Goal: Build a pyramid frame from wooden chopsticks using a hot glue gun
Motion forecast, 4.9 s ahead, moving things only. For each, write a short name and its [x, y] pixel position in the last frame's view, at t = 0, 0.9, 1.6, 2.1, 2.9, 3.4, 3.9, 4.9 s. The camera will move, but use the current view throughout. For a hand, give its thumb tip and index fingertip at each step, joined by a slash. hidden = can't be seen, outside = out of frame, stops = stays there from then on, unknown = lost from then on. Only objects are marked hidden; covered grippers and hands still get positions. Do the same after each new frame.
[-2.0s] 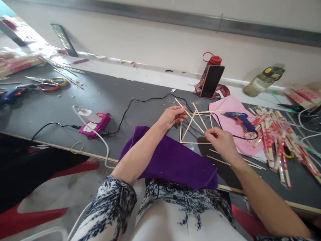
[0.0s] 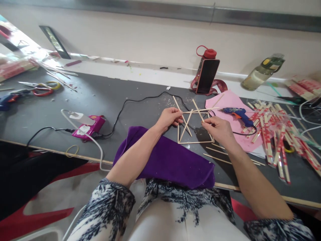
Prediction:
single wooden chopstick: [183, 116] [183, 117] [174, 107] [177, 108] [186, 115] [188, 118] [190, 121] [180, 112]
left hand: [184, 113]/[182, 115] [185, 115]/[183, 117] [176, 105]/[174, 107] [179, 105]/[176, 109] [188, 113]/[186, 113] [190, 117]/[188, 117] [192, 118]/[190, 118] [181, 110]/[179, 110]
right hand: [204, 124]/[202, 125] [203, 124]/[201, 125] [212, 124]/[209, 124] [226, 140]/[223, 139] [207, 132]/[206, 132] [208, 132]/[206, 132] [208, 132]/[206, 132] [234, 159]/[231, 152]

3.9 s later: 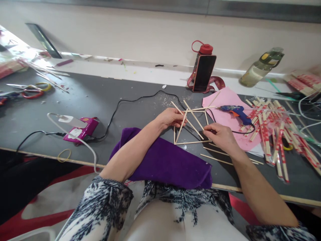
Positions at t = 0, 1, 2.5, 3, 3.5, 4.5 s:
single wooden chopstick: [187, 120] [176, 112] [169, 106] [236, 186] [236, 192] [236, 205]
bunch of new wooden chopsticks: hidden hidden hidden [283, 134] [269, 124] [257, 135]
red and clear plastic chopstick wrappers: hidden hidden hidden [284, 141] [269, 130] [259, 140]
few loose wooden chopsticks: [222, 155] [224, 153] [233, 163] stops
left hand: [187, 118]/[186, 118] [176, 110]/[175, 110] [166, 91]/[165, 92] [248, 194]/[267, 172] [263, 233]/outside [254, 123]/[244, 116]
right hand: [205, 132]/[203, 132] [232, 160]/[229, 152] unknown

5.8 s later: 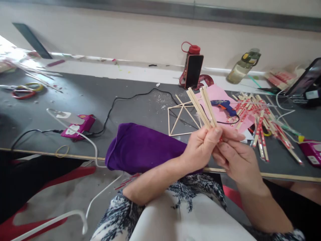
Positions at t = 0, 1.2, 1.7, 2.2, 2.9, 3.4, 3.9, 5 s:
bunch of new wooden chopsticks: [206, 115] [165, 99] [170, 108] [174, 109] [183, 109] [195, 107] [222, 130] [216, 139]
red and clear plastic chopstick wrappers: [221, 139] [208, 130] [250, 63] [227, 79] [225, 84] stops
left hand: [223, 128]/[234, 134] [139, 72]/[149, 70] [154, 83]/[162, 80] [162, 85]/[169, 88] [175, 91]/[183, 92] [202, 110]/[207, 110] [213, 159]/[219, 153] [203, 169]/[199, 166]
right hand: [220, 147]/[215, 150] [220, 139]/[216, 143] [251, 84]/[249, 82] [230, 76]/[231, 80] [201, 131]/[195, 130] [209, 130]/[205, 135] [237, 146]/[234, 150] [207, 152]/[197, 140]

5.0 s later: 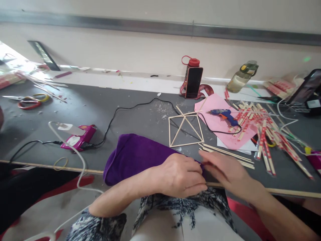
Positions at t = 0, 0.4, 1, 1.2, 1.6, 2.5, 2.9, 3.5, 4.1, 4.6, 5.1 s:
left hand: [207, 189]/[202, 184] [175, 162]/[178, 166] [172, 133]/[167, 135] [170, 133]/[166, 134] [167, 130]/[165, 131] [168, 127]/[166, 129] [169, 127]/[165, 130] [165, 124]/[163, 127] stops
right hand: [210, 167]/[200, 155] [195, 153]/[189, 153] [203, 131]/[205, 133] [201, 131]/[203, 132] [199, 130]/[201, 131] [203, 111]/[205, 112] [208, 110]/[209, 110] [264, 126]/[265, 120] [238, 114]/[236, 115] [233, 119]/[233, 123] [238, 120]/[240, 120]

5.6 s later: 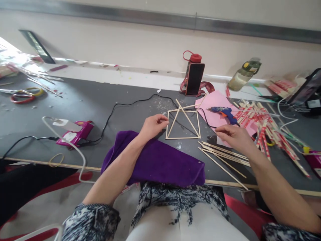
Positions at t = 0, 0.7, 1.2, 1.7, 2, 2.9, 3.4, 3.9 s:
bunch of new wooden chopsticks: [226, 153] [223, 154] [225, 159] [225, 159] [223, 158] [221, 156] [222, 156] [234, 149]
few loose wooden chopsticks: [223, 164] [221, 156] [223, 160] [222, 160] [220, 159] [219, 158] [220, 159] [234, 150]
right hand: [218, 134]/[216, 133] [229, 162]/[227, 156] [232, 162]/[229, 162] [230, 161]/[224, 158] [228, 159]/[223, 156] [227, 163]/[223, 154] [232, 159]/[225, 155] [239, 152]/[235, 147]

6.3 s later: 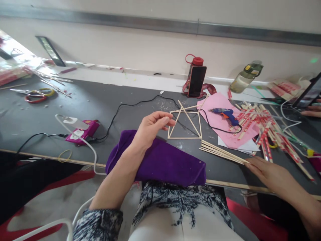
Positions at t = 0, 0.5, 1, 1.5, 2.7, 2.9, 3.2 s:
few loose wooden chopsticks: [224, 155] [215, 158] stops
single wooden chopstick: hidden [229, 148] [229, 149] [210, 144] [204, 139] [202, 137] [197, 135]
left hand: [169, 118]/[172, 117] [163, 98]/[164, 98] [167, 107]/[168, 109] [167, 109]/[167, 112] [161, 107]/[162, 106] [166, 110]/[168, 108] [169, 114]/[170, 117]

